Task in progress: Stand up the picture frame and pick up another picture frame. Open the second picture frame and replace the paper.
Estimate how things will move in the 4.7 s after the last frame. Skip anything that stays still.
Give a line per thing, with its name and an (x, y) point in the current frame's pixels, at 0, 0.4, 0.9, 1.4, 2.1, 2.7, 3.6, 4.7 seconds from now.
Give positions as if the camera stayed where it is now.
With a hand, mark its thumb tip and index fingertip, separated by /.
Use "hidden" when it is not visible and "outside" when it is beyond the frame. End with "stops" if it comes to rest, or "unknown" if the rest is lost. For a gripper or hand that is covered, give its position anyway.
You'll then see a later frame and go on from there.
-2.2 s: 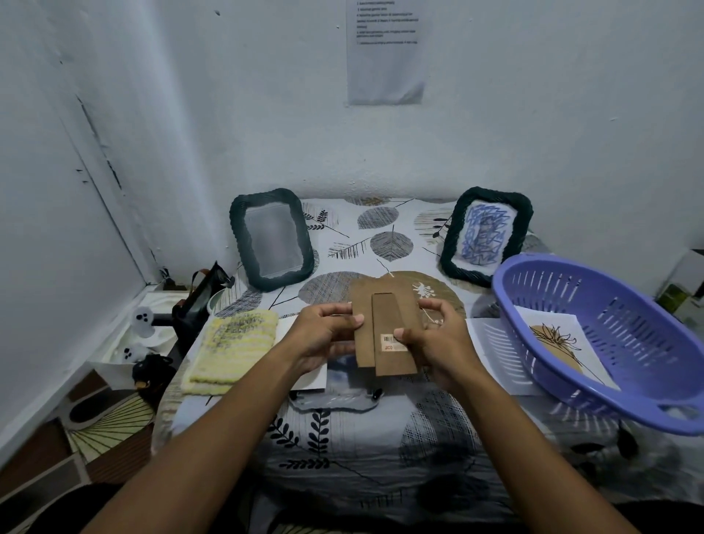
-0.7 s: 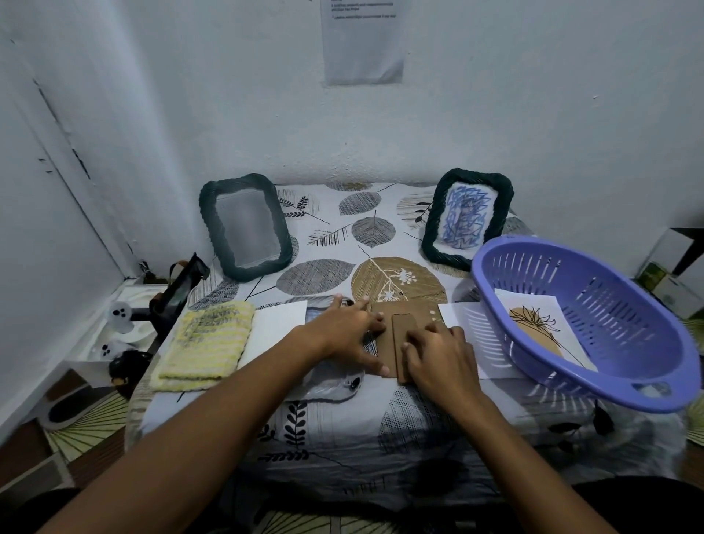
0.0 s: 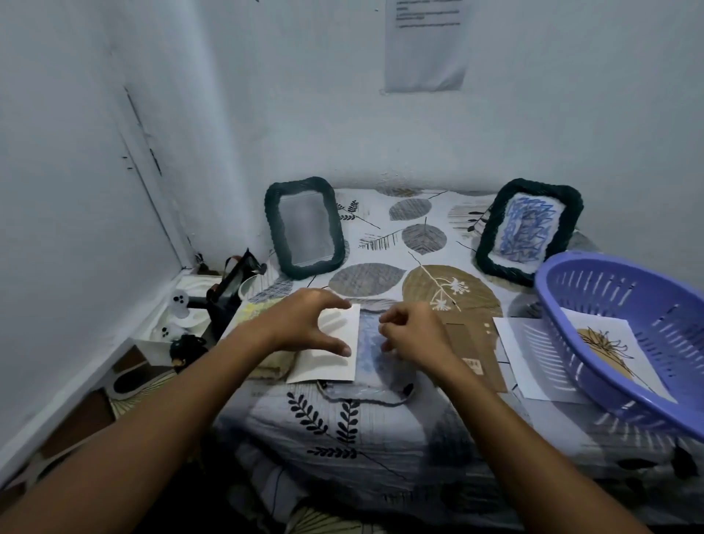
white paper sheet: (330, 347) (320, 342) (321, 323) (408, 285) (515, 339) (540, 358) (534, 362) (534, 362)
purple plastic basket: (632, 336) (632, 336) (632, 336) (632, 336) outside (697, 344) (672, 346) (652, 348)
left hand: (353, 352)/(351, 302) (338, 368)/(334, 328) (335, 314)/(324, 298) (378, 272)/(370, 257) (485, 327)/(483, 314) (523, 346)/(508, 334) (535, 303)/(518, 284) (599, 304)/(560, 276)
right hand: (387, 326)/(379, 327) (361, 334)/(356, 336) (345, 317)/(349, 315) (431, 272)/(436, 276) (533, 330)/(560, 335) (548, 327)/(554, 328) (572, 298)/(574, 309) (633, 362)/(653, 356)

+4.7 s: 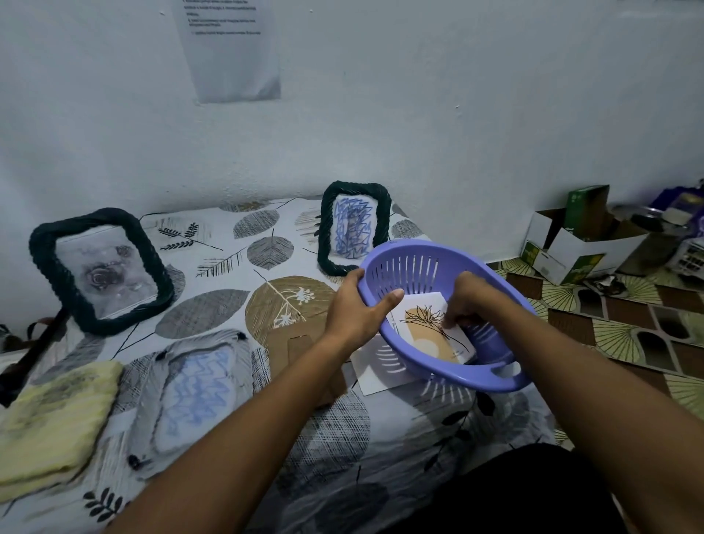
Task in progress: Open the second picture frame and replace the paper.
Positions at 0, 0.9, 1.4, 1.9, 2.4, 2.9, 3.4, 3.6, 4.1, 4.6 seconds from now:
flower print with white back: (429, 328) (427, 269) (318, 245) (206, 290) (202, 380) (205, 392) (207, 394) stops
left hand: (399, 288)/(372, 269) (394, 249)/(385, 245) (303, 215)/(309, 217) (162, 277)/(167, 276) (161, 386)/(156, 368) (168, 393)/(157, 368) (163, 437)/(175, 365) (162, 442)/(177, 369) (159, 445)/(178, 367) (157, 447)/(180, 369)
right hand: (445, 327)/(456, 318) (431, 256)/(434, 255) (321, 225)/(306, 232) (228, 275)/(239, 274) (222, 359)/(232, 362) (217, 372)/(236, 365) (219, 415)/(222, 354) (216, 424)/(223, 356) stops

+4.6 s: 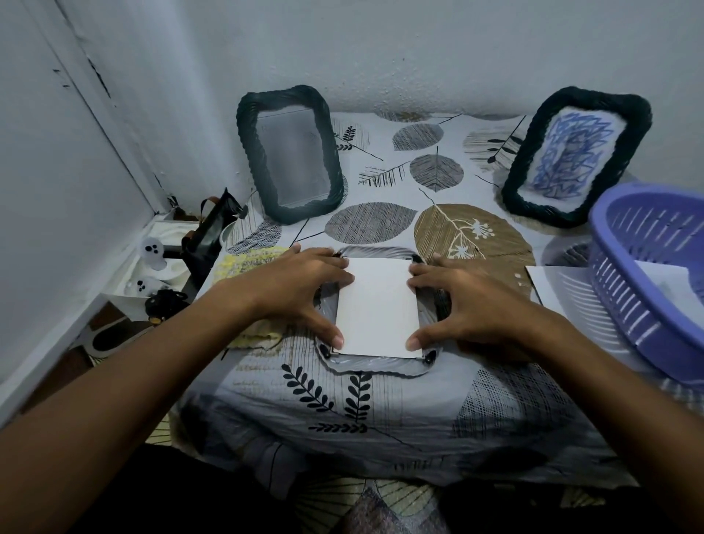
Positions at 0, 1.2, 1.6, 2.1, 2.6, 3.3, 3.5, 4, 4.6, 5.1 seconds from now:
brown cardboard frame backing with stand: (497, 350) (497, 350) (497, 350) (497, 350) (497, 350) (499, 310) (500, 310) (501, 301) (443, 264) (387, 284)
flower print with white back: (377, 306) (378, 306) (376, 306) (376, 306) (375, 329) stops
left hand: (343, 345)/(354, 275) (342, 340)/(356, 272) (341, 341)/(356, 272) (344, 336)/(360, 266) (457, 348)/(464, 258) (466, 352)/(470, 273) (467, 352)/(470, 273) (467, 350)/(479, 258) (400, 264)/(395, 253) (348, 289)/(345, 274)
right hand: (407, 346)/(402, 277) (411, 345)/(398, 276) (409, 346)/(397, 277) (406, 323)/(405, 268) (503, 281)/(501, 270) (533, 296)/(512, 277) (535, 293)/(519, 266) (522, 295)/(530, 267) (468, 269)/(474, 244) (419, 284)/(432, 272)

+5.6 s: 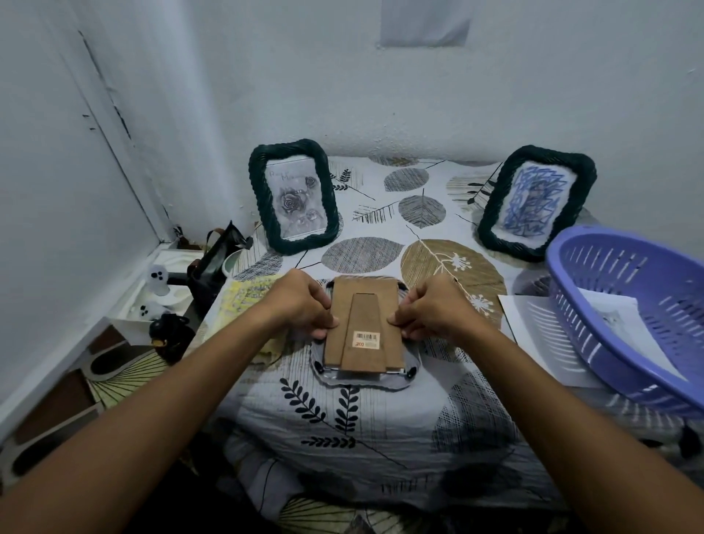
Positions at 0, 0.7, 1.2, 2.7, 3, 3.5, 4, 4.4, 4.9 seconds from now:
left hand: (333, 327)/(326, 312) (337, 329)/(333, 321) (338, 329)/(333, 322) (342, 328)/(326, 315) (327, 293)/(325, 289) (330, 288)/(339, 281) stops
right hand: (392, 324)/(400, 319) (390, 325)/(400, 323) (389, 325)/(399, 324) (388, 323)/(395, 313) (408, 285)/(407, 282) (403, 289)/(392, 282) stops

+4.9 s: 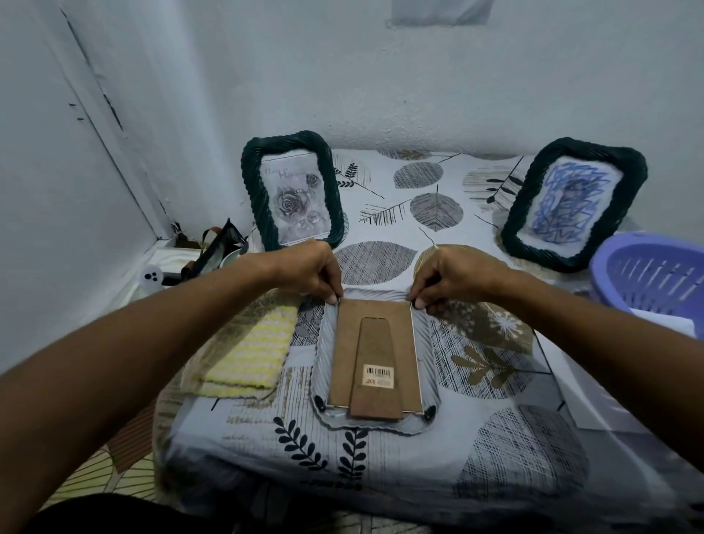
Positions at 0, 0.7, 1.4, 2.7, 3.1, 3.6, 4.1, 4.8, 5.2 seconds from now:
left hand: (333, 301)/(342, 295) (334, 297)/(343, 296) (335, 296)/(340, 295) (332, 294)/(339, 294) (334, 297)/(339, 295) (331, 295)/(341, 292) (324, 300)/(328, 294) (326, 299)/(329, 294) (330, 301)/(332, 299)

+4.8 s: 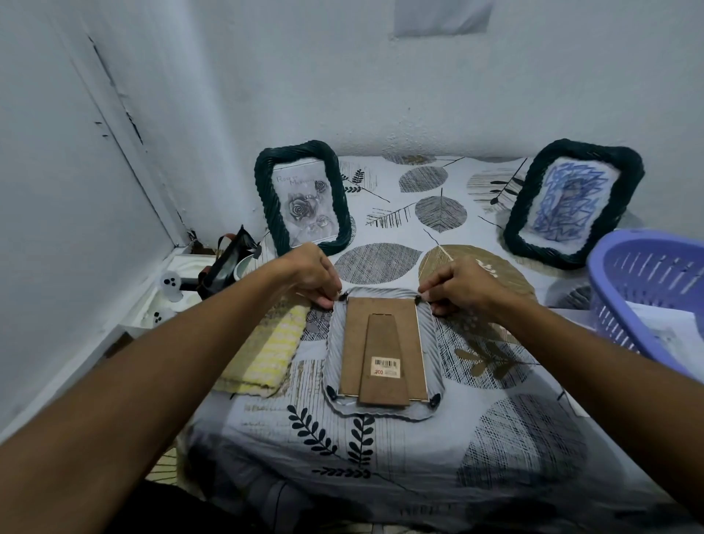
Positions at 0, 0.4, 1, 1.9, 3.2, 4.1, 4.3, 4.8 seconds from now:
gray picture frame: (383, 412) (383, 412) (383, 412) (387, 415) (387, 421) (387, 424) (379, 430) (378, 430)
left hand: (335, 298)/(337, 292) (339, 299)/(341, 297) (334, 300)/(337, 299) (331, 301)/(337, 297) (342, 315)/(331, 278) (343, 313)/(331, 282) (343, 313)/(331, 281) (346, 314)/(345, 290)
right hand: (428, 300)/(424, 296) (426, 299)/(423, 297) (427, 300)/(423, 298) (412, 281)/(399, 285) (354, 270)/(342, 297) (357, 282)/(344, 296) (352, 280)/(344, 299) (373, 272)/(361, 275)

